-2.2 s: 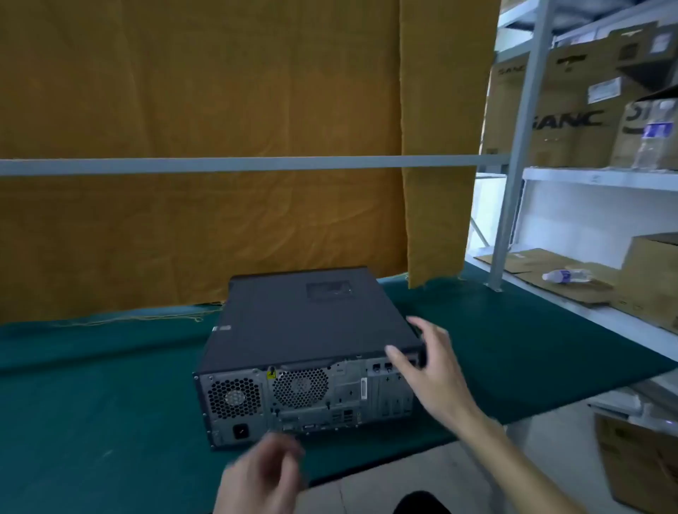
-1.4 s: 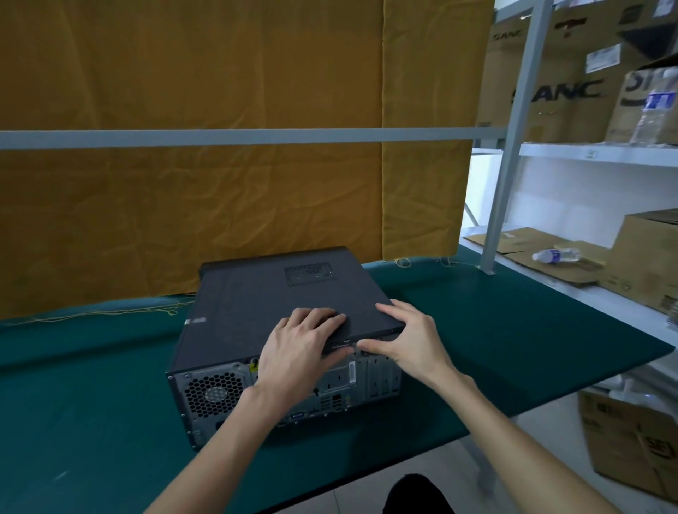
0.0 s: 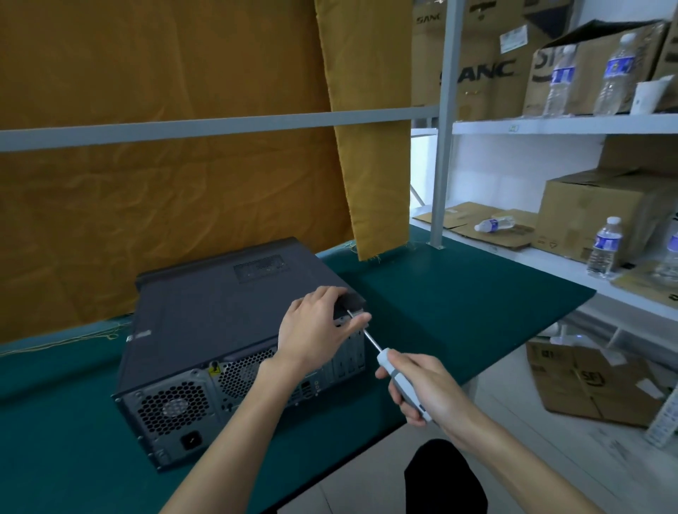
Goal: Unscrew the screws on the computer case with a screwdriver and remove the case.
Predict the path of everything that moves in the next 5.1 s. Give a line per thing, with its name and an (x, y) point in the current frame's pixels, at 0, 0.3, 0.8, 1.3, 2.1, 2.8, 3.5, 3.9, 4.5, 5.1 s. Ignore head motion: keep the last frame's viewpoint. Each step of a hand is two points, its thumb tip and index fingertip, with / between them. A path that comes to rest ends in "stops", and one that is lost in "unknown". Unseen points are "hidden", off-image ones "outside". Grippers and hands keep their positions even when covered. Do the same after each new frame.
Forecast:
grey and white screwdriver: (394, 371) (399, 375) (402, 376) (404, 360) (376, 344) (396, 364) (398, 369) (394, 364) (389, 355) (397, 370)
left hand: (368, 311)/(350, 293) (375, 316)/(346, 293) (378, 319)/(348, 298) (368, 309)/(352, 300) (367, 315)/(383, 320) (368, 318)/(387, 320) (371, 323)/(383, 318) (365, 320)/(376, 315) (370, 316)/(375, 316) (355, 309)/(373, 307)
right hand: (387, 351)/(379, 379) (393, 355)/(385, 386) (396, 360)/(388, 389) (390, 343)/(378, 369) (377, 352)/(387, 364) (377, 346)/(370, 361) (378, 345)/(371, 367) (374, 344)/(367, 363) (381, 360)/(384, 366) (385, 361)/(384, 378)

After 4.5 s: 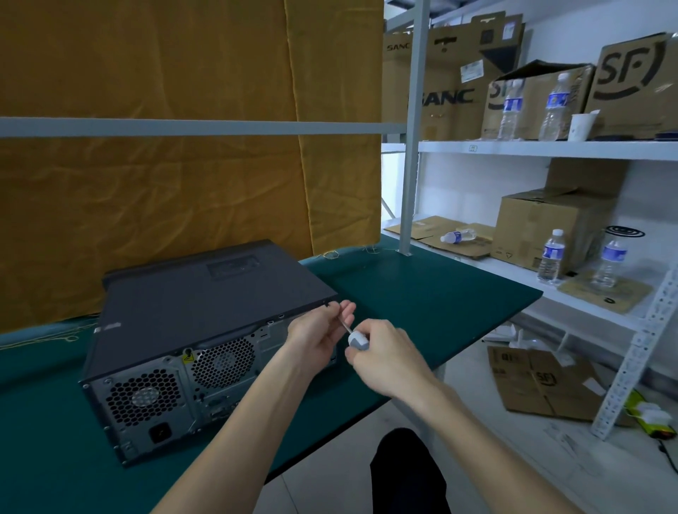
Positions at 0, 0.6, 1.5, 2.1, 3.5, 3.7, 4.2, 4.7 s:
grey and white screwdriver: (358, 340) (365, 353) (355, 338) (362, 340) (368, 272) (345, 283) (316, 280) (325, 293)
small case screw: hidden hidden hidden hidden (349, 224) (323, 257) hidden hidden
left hand: (341, 307)/(346, 308) (327, 301)/(344, 300) (334, 299)/(340, 307) (331, 304)/(342, 307) (312, 262)/(307, 253) (291, 258)/(290, 255) stops
right hand: (350, 345)/(353, 350) (355, 344)/(353, 361) (357, 349)/(368, 351) (364, 343)/(366, 328) (349, 268)/(350, 274) (339, 282)/(342, 288) (313, 281)/(317, 282) (327, 293)/(329, 292)

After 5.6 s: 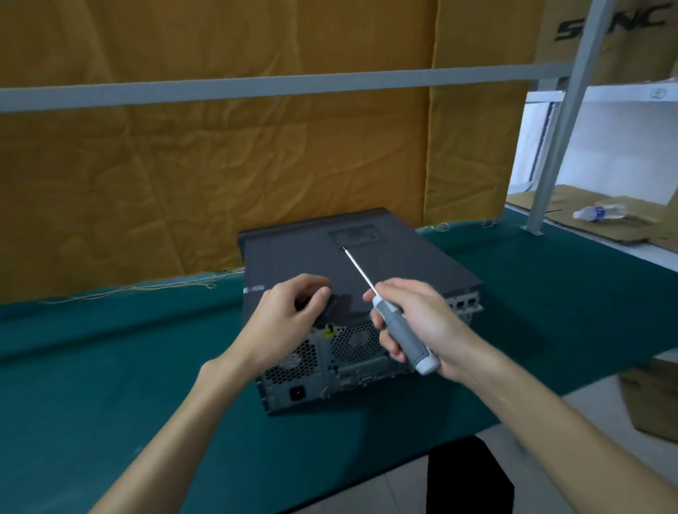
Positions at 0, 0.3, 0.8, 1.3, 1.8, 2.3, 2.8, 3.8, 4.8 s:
grey and white screwdriver: (389, 314) (364, 402) (368, 416) (366, 417) (351, 417) (333, 435) (355, 420) (357, 422) (364, 409)
left hand: (326, 288)/(331, 283) (329, 341)/(319, 304) (337, 355)/(320, 305) (334, 354)/(318, 305) (313, 338)/(326, 363) (331, 339)/(352, 341) (333, 331)/(351, 340) (336, 342)/(361, 347) (335, 329)/(340, 341)
right hand: (377, 286)/(365, 301) (348, 371)/(337, 384) (352, 387)/(340, 399) (349, 388)/(338, 398) (337, 377)/(320, 390) (313, 408)/(288, 435) (328, 411)/(327, 423) (338, 390)/(322, 417) (340, 402)/(348, 417)

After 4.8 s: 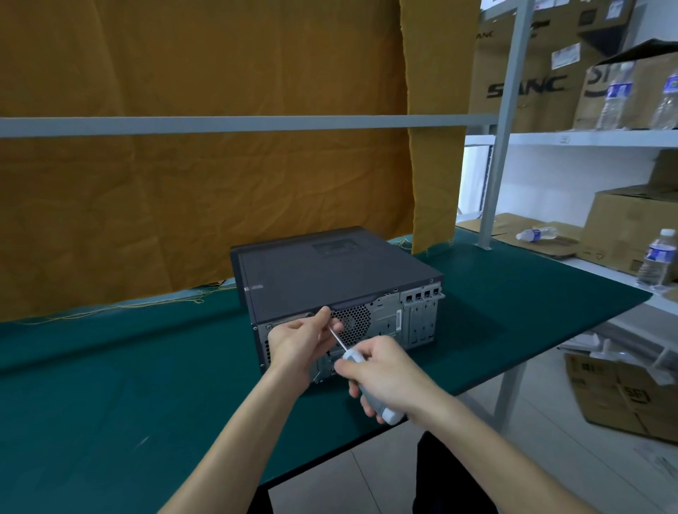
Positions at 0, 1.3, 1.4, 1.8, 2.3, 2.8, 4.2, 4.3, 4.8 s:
grey and white screwdriver: (358, 364) (359, 351) (354, 354) (359, 360) (440, 314) (442, 243) (418, 272) (420, 271) (432, 270)
small case screw: hidden hidden hidden hidden (406, 249) (424, 189) hidden hidden hidden
left hand: (329, 311)/(333, 321) (320, 313)/(324, 316) (325, 308)/(328, 317) (325, 315)/(330, 316) (361, 281)/(365, 282) (409, 253)/(411, 241) (375, 247)/(379, 241) (374, 247)/(379, 241) (350, 276)/(344, 262)
right hand: (338, 360)/(346, 371) (355, 360)/(360, 356) (354, 360)/(361, 344) (351, 360)/(363, 368) (405, 309)/(421, 326) (419, 242)/(420, 249) (414, 270)/(418, 265) (409, 253)/(411, 248) (366, 304)/(356, 264)

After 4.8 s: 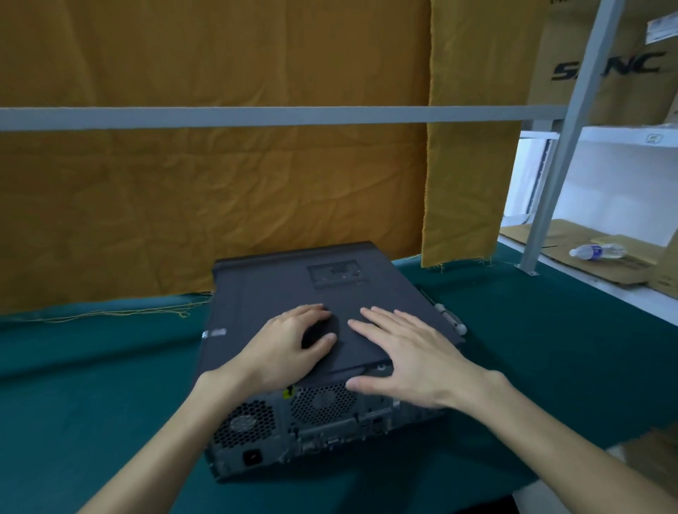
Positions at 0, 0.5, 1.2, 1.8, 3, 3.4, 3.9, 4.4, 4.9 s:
dark computer side panel: (316, 303) (316, 310) (317, 315) (318, 320) (310, 328) (318, 271) (375, 144) (515, 227) (579, 321)
left hand: (336, 332)/(333, 306) (345, 385)/(330, 313) (341, 389)/(321, 342) (329, 416)/(317, 355) (302, 421)/(303, 369) (267, 308)/(298, 269) (320, 165)/(334, 171) (451, 230)/(445, 234) (445, 289)/(453, 301)
right hand: (348, 383)/(348, 313) (346, 393)/(350, 317) (350, 384)/(359, 328) (345, 397)/(367, 355) (336, 422)/(359, 359) (347, 331)/(349, 320) (394, 227)/(384, 238) (560, 265)/(562, 249) (609, 354)/(612, 345)

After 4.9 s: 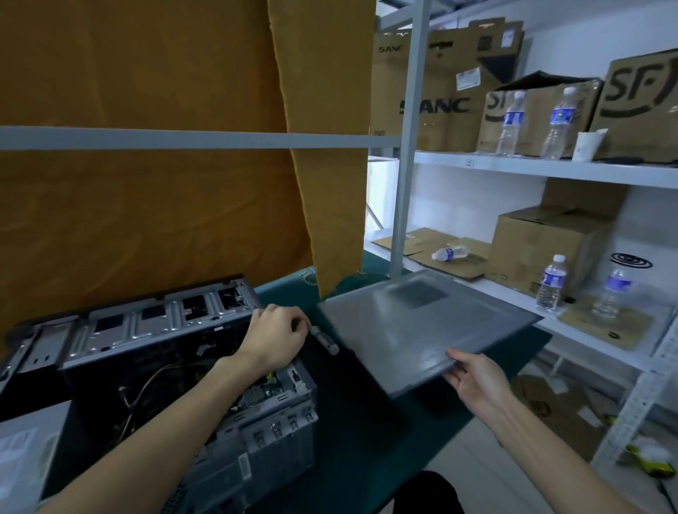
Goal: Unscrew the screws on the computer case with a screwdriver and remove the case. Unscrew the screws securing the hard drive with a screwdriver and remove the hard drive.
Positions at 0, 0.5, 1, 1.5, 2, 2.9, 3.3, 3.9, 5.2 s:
grey and white screwdriver: (321, 337) (321, 337) (321, 337) (319, 319) (342, 318) (316, 353) (307, 347) (273, 281) (195, 252)
dark computer side panel: (424, 323) (415, 341) (386, 356) stops
left hand: (301, 316)/(311, 327) (301, 314)/(308, 329) (288, 306)/(290, 327) (284, 308)/(289, 329) (284, 306)/(290, 326) (276, 312)/(283, 322) (273, 312)/(277, 303) (188, 347)/(191, 315) (172, 311)/(195, 307)
right hand: (444, 351)/(446, 342) (438, 374)/(449, 380) (363, 337)/(374, 347) (325, 331)/(327, 330) (339, 325)/(347, 333) (317, 362)/(325, 360) (307, 354)/(312, 355) (269, 296)/(280, 285) (189, 243)/(202, 230)

